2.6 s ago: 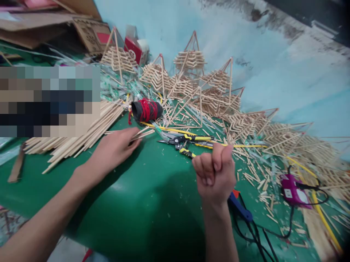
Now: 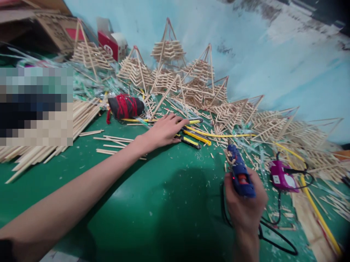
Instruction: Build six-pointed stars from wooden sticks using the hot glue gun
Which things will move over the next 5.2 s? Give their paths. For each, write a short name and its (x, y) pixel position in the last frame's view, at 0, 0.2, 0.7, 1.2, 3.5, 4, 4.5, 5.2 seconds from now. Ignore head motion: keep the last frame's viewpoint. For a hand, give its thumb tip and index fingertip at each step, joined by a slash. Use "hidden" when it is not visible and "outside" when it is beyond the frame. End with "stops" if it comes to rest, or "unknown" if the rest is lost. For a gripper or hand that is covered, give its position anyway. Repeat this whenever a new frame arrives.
blue hot glue gun: (239, 172) (235, 164) (250, 142) (261, 148) hidden (231, 150) (228, 152) (228, 151)
thin wooden stick: hidden hidden hidden hidden (178, 116) (183, 128) (184, 130) (183, 132)
left hand: (179, 140)/(187, 124) (177, 140)/(184, 123) (192, 130)/(189, 132) (196, 126)/(194, 129) (174, 120)/(176, 128) (178, 129)/(183, 135) (178, 129)/(182, 134) (178, 130)/(183, 138)
right hand: (228, 173)/(232, 172) (224, 164)/(228, 167) (228, 139)/(231, 144) (236, 146)/(240, 150) unknown

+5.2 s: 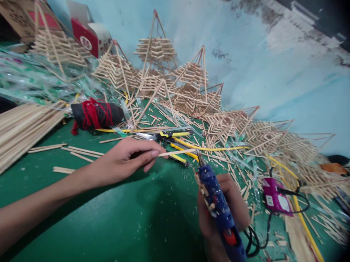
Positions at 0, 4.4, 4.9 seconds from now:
blue hot glue gun: (218, 206) (222, 194) (211, 199)
thin wooden stick: (166, 154) (159, 150) (87, 158)
left hand: (159, 152)/(165, 161) (158, 149)/(158, 159) (96, 165)/(92, 173)
right hand: (200, 192)/(208, 201) (199, 185)/(202, 198) (208, 207)/(215, 198)

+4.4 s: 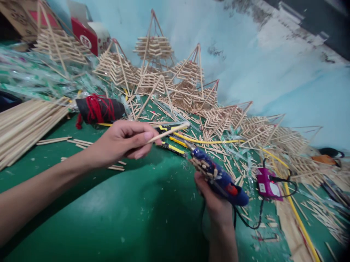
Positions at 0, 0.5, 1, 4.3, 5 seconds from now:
blue hot glue gun: (216, 177) (207, 185) (207, 192) stops
thin wooden stick: (159, 136) (74, 155) (20, 167) (140, 160) (128, 184)
left hand: (158, 134)/(158, 145) (105, 146)/(100, 157) (47, 164)/(52, 167) (137, 171)/(144, 169) (103, 163)/(109, 161)
right hand: (196, 169)/(199, 182) (205, 193)/(212, 185) (211, 200)/(220, 182) (165, 180)/(160, 169) (176, 192)/(169, 185)

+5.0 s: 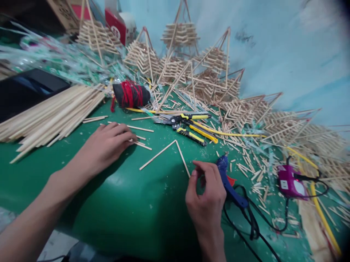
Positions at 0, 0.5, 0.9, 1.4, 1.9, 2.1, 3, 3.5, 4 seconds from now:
left hand: (133, 141)/(137, 141) (129, 137)/(130, 141) (167, 174)/(166, 176) (147, 173)/(150, 163) (145, 174)/(149, 172) (142, 173)/(149, 172) (141, 171)/(147, 169) (141, 171)/(141, 166) (141, 170)/(140, 170)
right hand: (198, 171)/(192, 164) (203, 185)/(194, 180) (205, 192)/(196, 185) (193, 190)/(187, 182) (192, 186)/(186, 183) (192, 186)/(186, 183) (191, 184)/(187, 182) (194, 184)/(190, 178) (192, 186)/(187, 183)

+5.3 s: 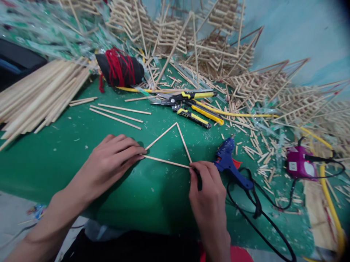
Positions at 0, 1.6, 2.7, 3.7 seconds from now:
blue hot glue gun: (229, 159) (257, 158) hidden (251, 136)
thin wooden stick: (166, 162) (198, 117) (186, 89) (185, 91)
left hand: (141, 156)/(146, 154) (194, 116)/(191, 124) (183, 88)/(187, 95) (184, 89)/(188, 95)
right hand: (193, 169)/(188, 166) (250, 158)/(254, 159) unknown

